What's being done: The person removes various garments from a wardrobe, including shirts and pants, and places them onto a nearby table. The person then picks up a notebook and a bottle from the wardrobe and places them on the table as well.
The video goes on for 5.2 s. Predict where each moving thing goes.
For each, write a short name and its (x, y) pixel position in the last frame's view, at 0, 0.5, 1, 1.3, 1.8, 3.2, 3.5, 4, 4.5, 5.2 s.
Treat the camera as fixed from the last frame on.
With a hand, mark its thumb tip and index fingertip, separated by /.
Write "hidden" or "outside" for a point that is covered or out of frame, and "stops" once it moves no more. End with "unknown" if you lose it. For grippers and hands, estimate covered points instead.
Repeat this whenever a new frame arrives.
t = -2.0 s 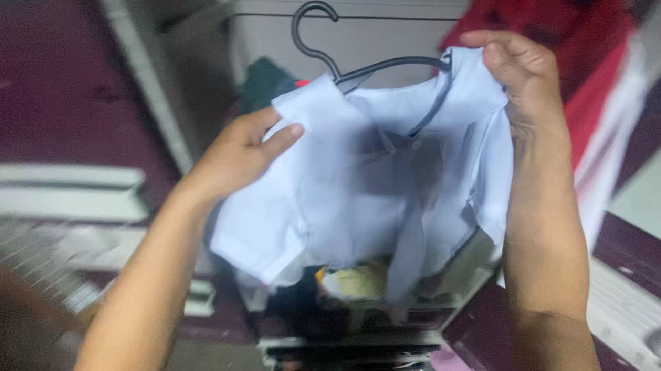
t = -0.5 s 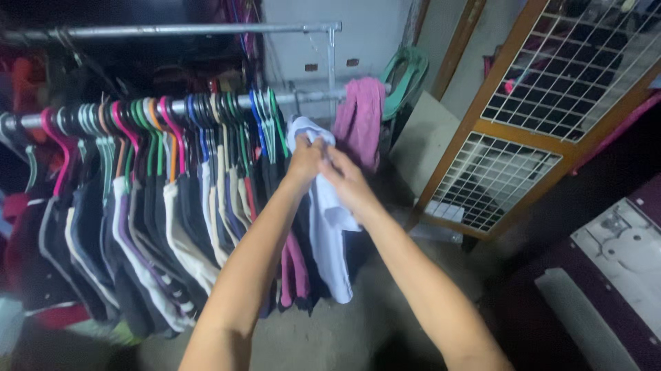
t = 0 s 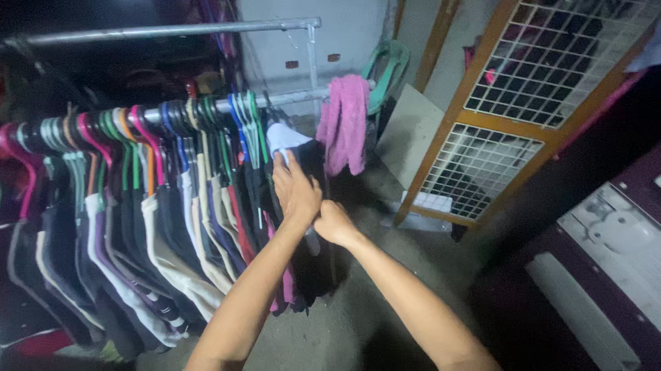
left hand: (311, 178)/(285, 151) (428, 214)/(434, 195) outside outside unknown
right hand: (311, 215)/(312, 210) (433, 225)/(435, 203) outside outside unknown

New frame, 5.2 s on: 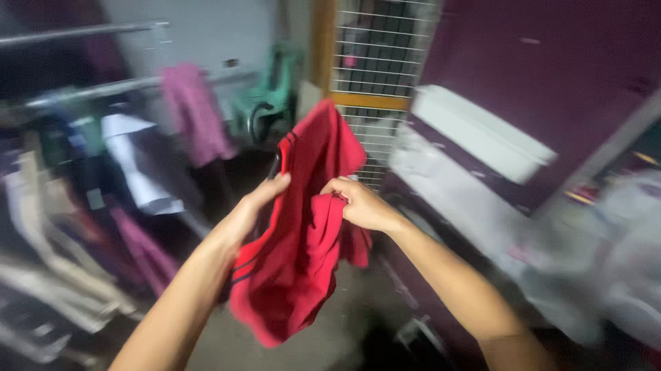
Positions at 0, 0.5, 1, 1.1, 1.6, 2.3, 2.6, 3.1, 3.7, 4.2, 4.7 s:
red garment on black hanger: (299, 227) (204, 211) (180, 194) (174, 195) (194, 208) (149, 168) stops
left hand: (283, 179)/(299, 180) (204, 130)/(200, 137) (188, 123)/(190, 132) (183, 130)/(183, 141) (152, 134)/(151, 147) (255, 166)/(245, 141) (318, 164)/(317, 140) (507, 178)/(535, 150) outside unknown
right hand: (326, 206)/(322, 201) (210, 171)/(211, 162) (172, 164)/(172, 156) (170, 173)/(168, 168) (167, 149)/(169, 139) (229, 165)/(224, 152) (317, 157)/(316, 153) (528, 183)/(542, 169) outside unknown

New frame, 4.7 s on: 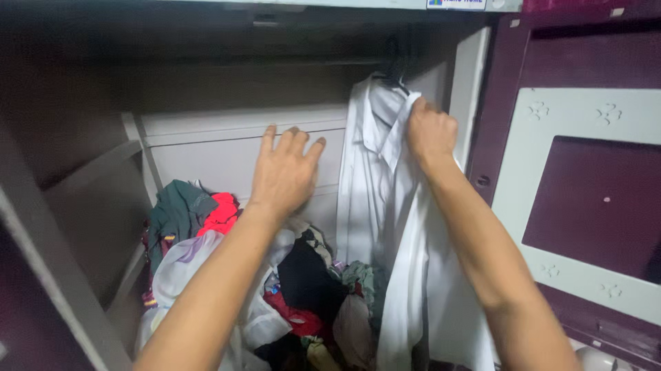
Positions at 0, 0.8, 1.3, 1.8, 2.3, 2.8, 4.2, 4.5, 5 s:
white long-sleeved shirt on hanger: (398, 211) (234, 240) outside hidden hidden hidden hidden hidden hidden
white coat with red cross on hanger: hidden hidden hidden hidden hidden hidden (386, 219) (388, 202) (388, 183)
left hand: (313, 164)/(321, 139) (99, 187)/(0, 129) unknown
right hand: (417, 115)/(421, 111) (350, 67)/(368, 69) unknown

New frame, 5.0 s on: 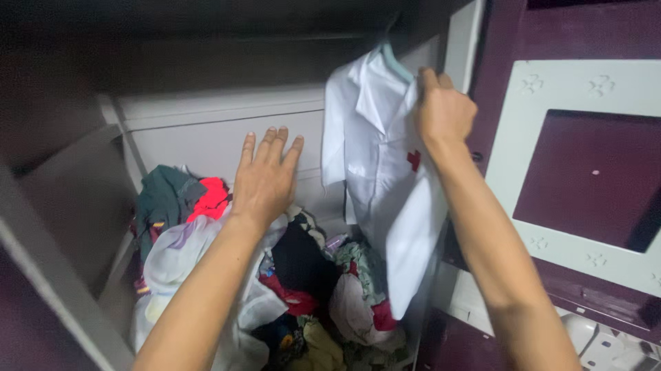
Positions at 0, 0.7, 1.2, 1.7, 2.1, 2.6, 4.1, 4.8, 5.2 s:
white coat with red cross on hanger: (387, 170) (240, 312) hidden hidden hidden hidden hidden hidden hidden
dark green and maroon clothes bundle: (167, 201) (167, 201) (167, 201) (167, 201) (167, 201) (167, 201) (167, 201) (172, 202) (188, 211)
left hand: (292, 171)/(297, 135) (2, 228)/outside unknown
right hand: (428, 90)/(424, 70) (310, 102)/(304, 93) outside unknown

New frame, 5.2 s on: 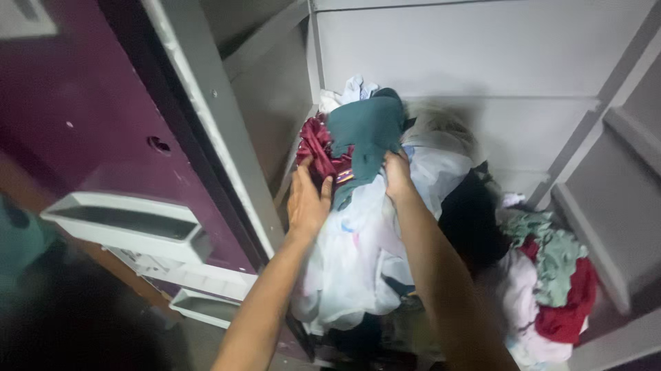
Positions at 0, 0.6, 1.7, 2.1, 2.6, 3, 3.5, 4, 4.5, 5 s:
dark green and maroon clothes bundle: (356, 139) (404, 64) outside hidden hidden hidden hidden hidden hidden hidden
left hand: (331, 181)/(308, 159) (345, 170)/(326, 153) unknown
right hand: (381, 154)/(379, 140) (457, 51)/(453, 27) outside unknown

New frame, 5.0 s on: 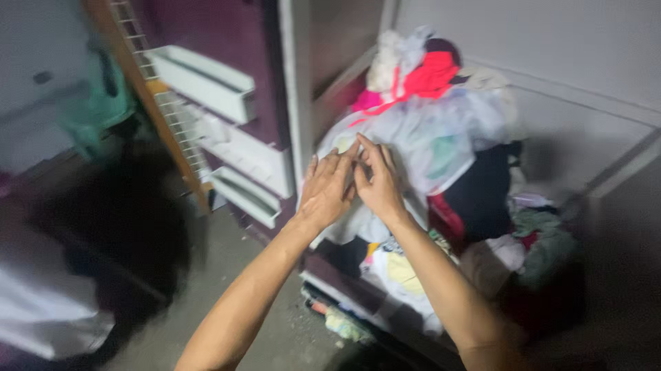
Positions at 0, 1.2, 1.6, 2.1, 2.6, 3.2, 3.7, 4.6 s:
white and bright red clothes bundle: (426, 70) (431, 89) (436, 93) (436, 97) (425, 76) (428, 50) (342, 55) outside
left hand: (351, 188)/(352, 142) (431, 80)/(409, 59) (447, 63)/(440, 51) (435, 62)/(438, 53) (426, 25)/(427, 0) (416, 42)/(415, 8) (335, 67)/(330, 41) outside
right hand: (357, 166)/(358, 136) (462, 92)/(478, 77) (466, 95)/(482, 74) (465, 95)/(481, 79) (463, 80)/(477, 63) (484, 13)/outside outside outside

